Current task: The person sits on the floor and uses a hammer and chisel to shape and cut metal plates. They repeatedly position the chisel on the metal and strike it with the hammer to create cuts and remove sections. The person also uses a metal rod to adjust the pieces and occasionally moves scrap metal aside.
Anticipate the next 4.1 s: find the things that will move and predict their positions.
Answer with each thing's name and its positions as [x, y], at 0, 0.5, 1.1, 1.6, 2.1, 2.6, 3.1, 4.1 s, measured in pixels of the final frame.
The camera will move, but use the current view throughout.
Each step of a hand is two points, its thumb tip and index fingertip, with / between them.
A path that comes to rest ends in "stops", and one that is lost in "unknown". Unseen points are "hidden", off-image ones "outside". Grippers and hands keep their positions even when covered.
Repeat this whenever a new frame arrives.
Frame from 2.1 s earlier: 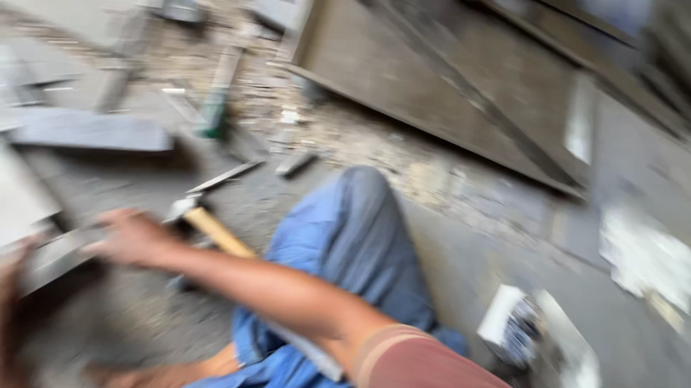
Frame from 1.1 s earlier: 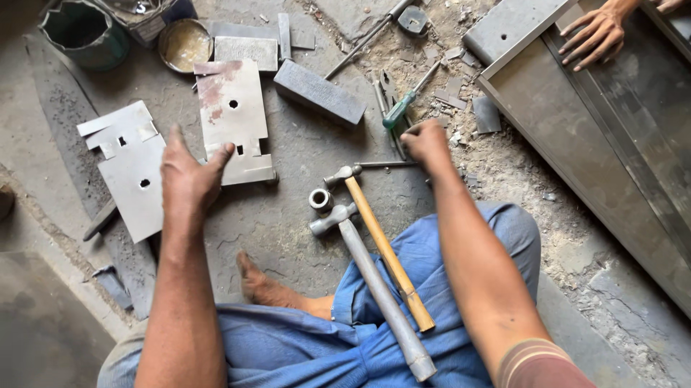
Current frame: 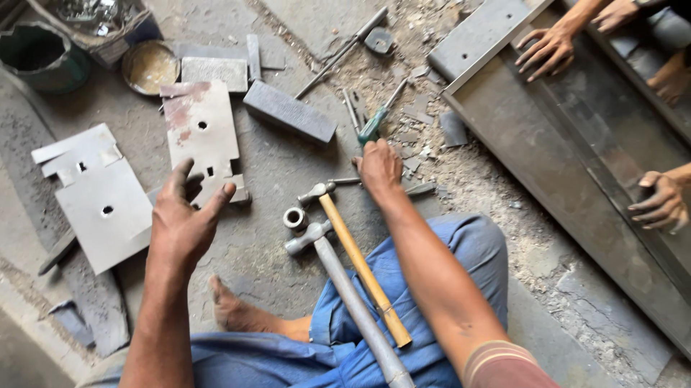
long pointed steel punch: hidden hidden [277, 177] [258, 173] [176, 150] [77, 160] [73, 159] [171, 167]
left hand: [232, 188]/[186, 160] [241, 185]/[196, 154] [288, 182]/[299, 192] [261, 174]/[276, 173] [192, 158]/[200, 150] [126, 154]/[102, 151] [95, 153]/[81, 146] [191, 167]/[182, 162]
right hand: [358, 157]/[371, 153] [379, 154]/[383, 153] [295, 213]/[291, 216] [295, 215]/[286, 215] [299, 195]/[289, 199] [255, 194]/[255, 180] [235, 193]/[231, 185] [252, 202]/[244, 174]

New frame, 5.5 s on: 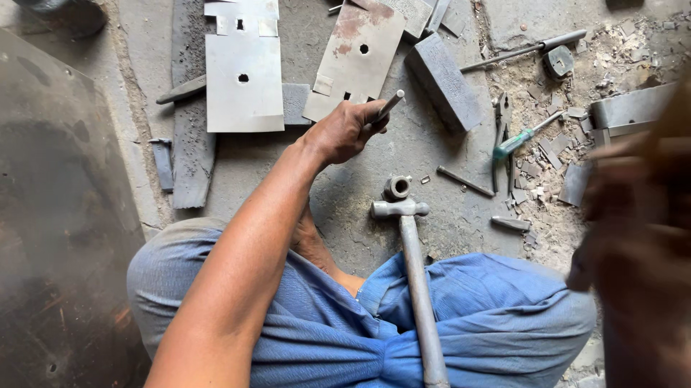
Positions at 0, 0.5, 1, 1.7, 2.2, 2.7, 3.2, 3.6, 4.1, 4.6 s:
rust-stained notched metal plate: [356, 60] [356, 60] [356, 60] [356, 60] [356, 60] [358, 59] [384, 61] [424, 113] [348, 61] [333, 63]
long pointed steel punch: [382, 113] [376, 114] [372, 117] [372, 84] [333, 66] [317, 70] [350, 58] [350, 43] [317, 70] [305, 69]
wooden-handled ball-peen hammer: [672, 124] [592, 86] [494, 129] [451, 167] [451, 161] [476, 136] [470, 185] stops
left hand: [376, 127]/[379, 127] [369, 126]/[376, 127] [371, 129]/[373, 129] [374, 101]/[380, 104] [324, 76]/[321, 81] [345, 110]/[307, 91] [352, 97]/[340, 88] [357, 55]/[350, 45] [331, 103]/[312, 94] [291, 83]/[293, 86]
right hand: [615, 162]/[597, 176] [547, 171]/[571, 121] [519, 154]/[517, 109] [445, 190]/[450, 155] [439, 179]/[445, 145] [464, 163]/[473, 134] [459, 144]/[487, 118] [495, 85]/[488, 84] [376, 111]/[375, 105] [371, 130]/[371, 129]

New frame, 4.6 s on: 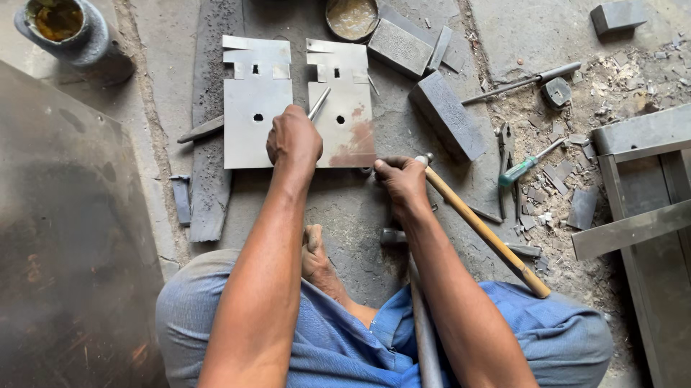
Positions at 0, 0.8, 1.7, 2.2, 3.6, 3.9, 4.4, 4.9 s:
long pointed steel punch: [314, 110] [341, 112] [372, 119] [379, 127] [373, 120] [373, 120] [378, 120] [383, 136]
wooden-handled ball-peen hammer: [477, 223] [477, 223] [496, 196] [451, 237] [450, 221] [450, 221] [432, 182] [505, 215]
left hand: [302, 122]/[303, 124] [359, 124]/[353, 118] [369, 147]/[370, 144] [380, 150]/[376, 149] [380, 143]/[376, 136] [380, 143]/[377, 135] [380, 145]/[376, 140] [376, 146]/[376, 149]
right hand: [376, 164]/[377, 163] [391, 170]/[390, 166] [510, 240]/[511, 199] [423, 222]/[438, 192] [375, 170]/[371, 159] [374, 170]/[371, 158] [405, 170]/[416, 151] [502, 245]/[505, 207]

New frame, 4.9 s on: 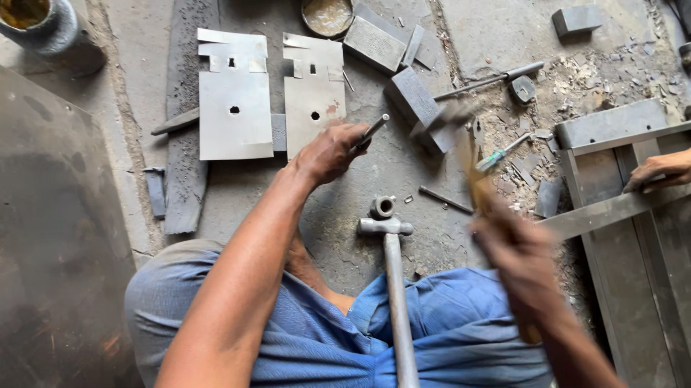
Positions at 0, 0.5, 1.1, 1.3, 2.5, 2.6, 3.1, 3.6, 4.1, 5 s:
rust-stained notched metal plate: [314, 94] [314, 94] [314, 94] [314, 94] [334, 91] [330, 95] [410, 37] [445, 148] [438, 143] [391, 95]
long pointed steel punch: [368, 134] [360, 133] [358, 140] [355, 136] [355, 208] stops
wooden-handled ball-peen hammer: [483, 205] [522, 153] [453, 172] [444, 173] [454, 268] [453, 271] [473, 271] [525, 188] [468, 111] [484, 160]
left hand: [359, 142]/[360, 145] [359, 145]/[356, 145] [360, 144]/[362, 144] [360, 147]/[359, 145] [341, 145]/[352, 131] [334, 144]/[340, 136] [358, 39]/[371, 29] [412, 112]/[408, 115] [409, 108]/[404, 110] [354, 87]/[344, 86]
right hand: [479, 234]/[482, 198] [516, 206]/[520, 156] [468, 196]/[468, 146] [450, 209]/[448, 162] [438, 246]/[436, 228] [436, 246]/[434, 228] [452, 249]/[438, 232] [502, 208]/[518, 174] [448, 138]/[468, 109] [466, 180]/[478, 154]

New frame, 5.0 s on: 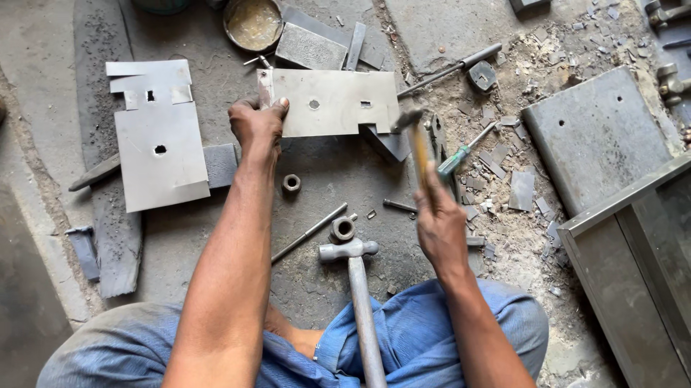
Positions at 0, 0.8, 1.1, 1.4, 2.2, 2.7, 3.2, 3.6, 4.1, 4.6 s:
rust-stained notched metal plate: [329, 103] [339, 42] [339, 28] stops
clean silver notched metal plate: [158, 135] [158, 135] [158, 135] [162, 129] [64, 57] [156, 88] [247, 119] [249, 120] [255, 124] [247, 116]
long pointed steel punch: [309, 234] [309, 234] [309, 234] [309, 234] [309, 234] [309, 234] [309, 234] [309, 234] [325, 207] [232, 132]
wooden-handled ball-peen hammer: [425, 178] [423, 278] [429, 267] [436, 287] [393, 264] [393, 264] [393, 264] [393, 264] [393, 264] [398, 280]
grey rectangular metal block: [219, 166] [219, 166] [219, 166] [219, 166] [183, 170] [142, 140] stops
left hand: [285, 101]/[275, 100] [302, 63]/[304, 61] [265, 62]/[245, 64] [156, 136]/[92, 144] [23, 93]/[36, 98] [120, 102]/[122, 105] [224, 126]/[218, 124] [238, 146]/[218, 131] [302, 224]/[306, 224] [256, 155]/[240, 140]
right hand: [419, 191]/[428, 161] [420, 279]/[417, 249] [425, 272]/[426, 250] [448, 227]/[447, 204] [217, 201]/[240, 180] [257, 146]/[247, 130] [285, 159]/[284, 149] [283, 163]/[285, 153] [294, 165]/[295, 155] [384, 216]/[391, 192]

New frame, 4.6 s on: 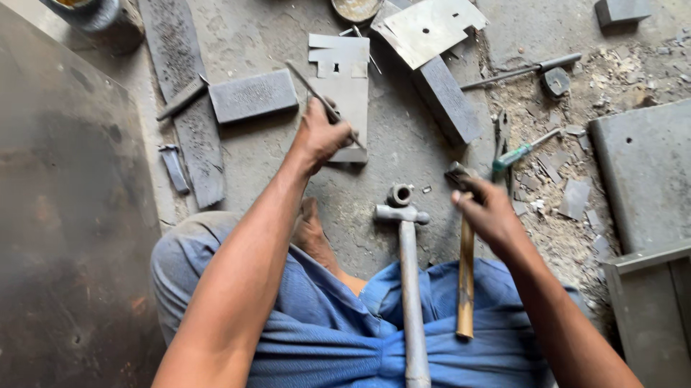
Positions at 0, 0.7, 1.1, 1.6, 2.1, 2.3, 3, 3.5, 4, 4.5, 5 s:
clean silver notched metal plate: [340, 95] [340, 95] [340, 95] [340, 95] [340, 95] [340, 95] [340, 95] [348, 104] [390, 119] [361, 95] [351, 98]
long pointed steel punch: [325, 105] [327, 108] [350, 109] [382, 133] [379, 137] [378, 139] [372, 110] [301, 22] [359, 71] [316, 63] [320, 87]
wooden-handled ball-peen hammer: [466, 246] [470, 243] [489, 240] [488, 176] [598, 165] [529, 198] [478, 264] [476, 270] stops
left hand: [346, 124]/[335, 110] [345, 117]/[334, 105] [356, 122]/[359, 117] [379, 143]/[381, 142] [378, 145]/[382, 143] [378, 148]/[384, 144] [382, 123]/[387, 118] [339, 33]/[336, 13] [369, 102]/[352, 41] [338, 86]/[334, 92] [328, 98]/[320, 97]
right hand: [452, 197]/[458, 180] [470, 223]/[465, 207] [490, 253]/[504, 202] [507, 215]/[512, 166] [544, 211]/[575, 154] [488, 206]/[488, 170] [452, 237]/[453, 219] [364, 160]/[380, 159] [446, 106]/[436, 109] [420, 105]/[431, 98] [376, 145]/[375, 146]

